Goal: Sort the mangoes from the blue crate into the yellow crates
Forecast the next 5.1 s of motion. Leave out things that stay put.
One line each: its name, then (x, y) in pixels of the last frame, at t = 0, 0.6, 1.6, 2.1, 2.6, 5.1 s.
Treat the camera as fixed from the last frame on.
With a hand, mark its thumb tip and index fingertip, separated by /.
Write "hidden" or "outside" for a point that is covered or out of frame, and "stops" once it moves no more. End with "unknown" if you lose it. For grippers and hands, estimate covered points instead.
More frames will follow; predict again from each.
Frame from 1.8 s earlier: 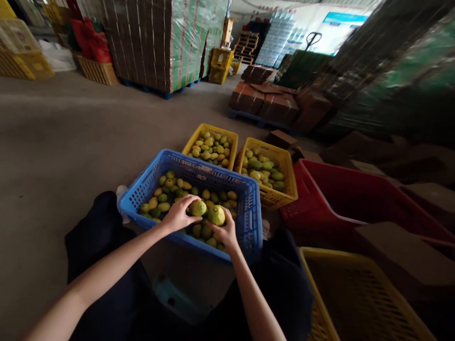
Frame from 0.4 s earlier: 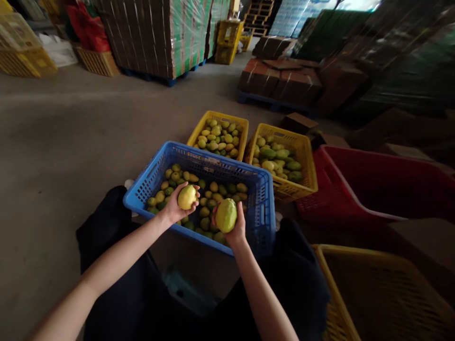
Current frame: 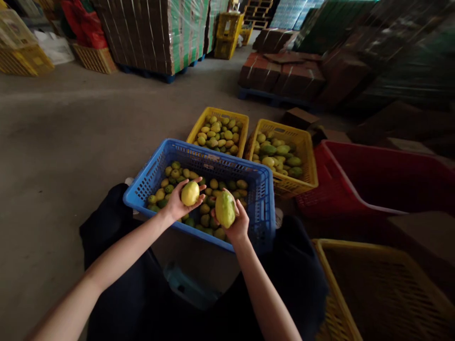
small yellow-green mango: (190, 193) (196, 269) hidden hidden hidden hidden
large elongated green mango: (225, 209) (232, 199) (205, 260) (254, 205) (294, 161) (294, 161)
left hand: (190, 181)/(200, 179) (208, 267)/(206, 270) (185, 217)/(185, 220) (185, 218)/(185, 221) (185, 217)/(181, 221) (153, 176)/(162, 179)
right hand: (235, 199)/(223, 192) (254, 195)/(247, 190) (196, 265)/(188, 267) unknown

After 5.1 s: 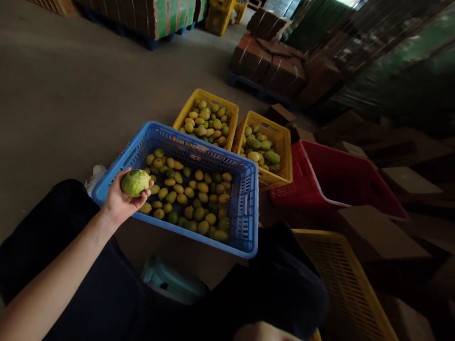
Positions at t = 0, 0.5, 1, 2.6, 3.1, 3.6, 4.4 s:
bumpy green mango: (135, 183) (133, 184) (134, 176) (151, 171) (183, 183) (204, 188) (203, 191)
large smooth yellow-green mango: hidden hidden hidden (214, 196) (224, 207) (231, 215) (230, 211)
left hand: (132, 171)/(145, 175) (129, 171)/(143, 174) (130, 167)/(140, 168) (145, 168)/(159, 161) (180, 166)/(189, 170) (201, 171)/(206, 172) (204, 173)/(207, 174)

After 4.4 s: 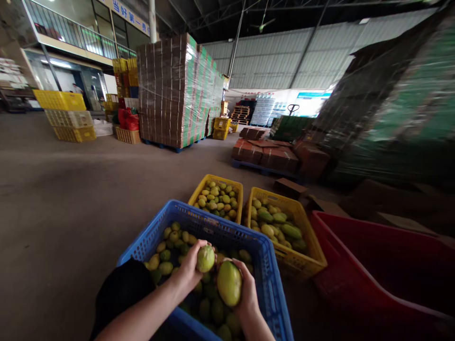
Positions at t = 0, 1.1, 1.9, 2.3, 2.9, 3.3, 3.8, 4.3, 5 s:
bumpy green mango: (205, 259) (192, 262) (203, 244) (210, 251) (207, 243) (200, 242) (191, 253) (202, 266) (207, 240)
large smooth yellow-green mango: (229, 282) (214, 266) (241, 254) (234, 259) (229, 253) (222, 253) (211, 259) (222, 259) (250, 254)
left hand: (206, 241)/(207, 242) (188, 239)/(202, 270) (208, 258)/(201, 233) (213, 265)/(212, 240) (200, 245)/(199, 236) (192, 240)/(196, 233) (193, 239)/(197, 248) (198, 247)/(211, 265) (214, 254)/(207, 231)
right hand: (232, 258)/(226, 261) (208, 280)/(214, 249) (229, 259)/(242, 241) (222, 266)/(236, 246) (235, 264)/(232, 248) (230, 261)/(227, 249) (220, 259)/(213, 257) (231, 251)/(214, 259) (234, 258)/(248, 240)

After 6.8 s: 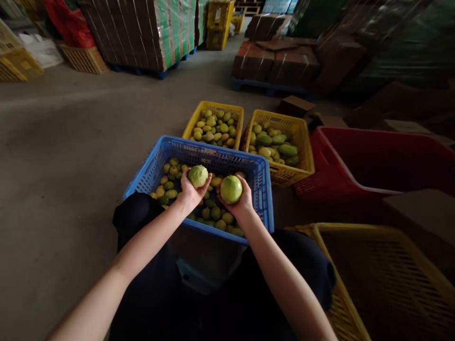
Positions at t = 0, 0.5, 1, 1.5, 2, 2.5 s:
bumpy green mango: (198, 176) (199, 179) (202, 180) (194, 183) (197, 188) (195, 184)
left hand: (189, 168)/(199, 166) (192, 173)/(205, 173) (194, 173)/(207, 175) (191, 167)/(198, 172) (194, 168)/(197, 177) (193, 169)/(196, 173)
right hand: (236, 176)/(230, 179) (235, 176)/(226, 177) (233, 177)/(223, 179) (247, 171)/(232, 184) (243, 171)/(229, 188) (243, 173)/(230, 180)

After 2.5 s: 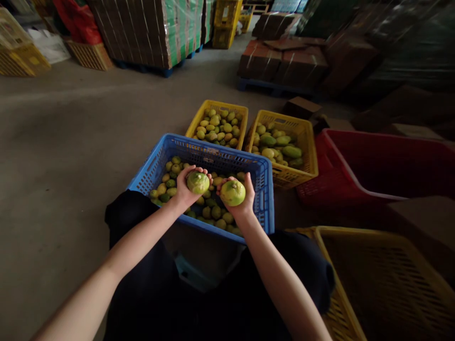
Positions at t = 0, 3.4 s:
right hand: (246, 172)/(232, 179) (239, 233)/(233, 225)

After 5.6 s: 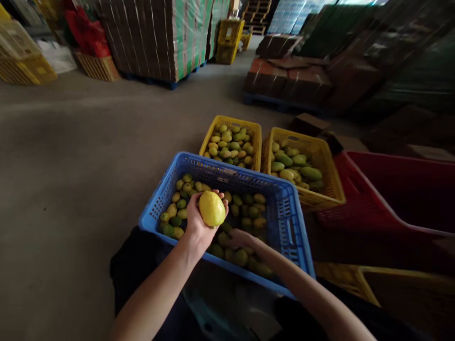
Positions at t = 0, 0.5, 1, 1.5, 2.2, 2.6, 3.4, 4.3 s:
bright yellow mango: (212, 208) (223, 211) (241, 213) (238, 219) (232, 213) (233, 218) (234, 220) (229, 219)
small light green mango: hidden (255, 227) (266, 232) (288, 236) (278, 232) (277, 231) (280, 234) (272, 230)
left hand: (203, 192)/(212, 186) (216, 199)/(223, 199) (238, 204)/(242, 205) (234, 200)/(245, 210) (227, 198)/(237, 200) (227, 204)/(238, 205) (230, 207)/(240, 207) (224, 207)/(235, 207)

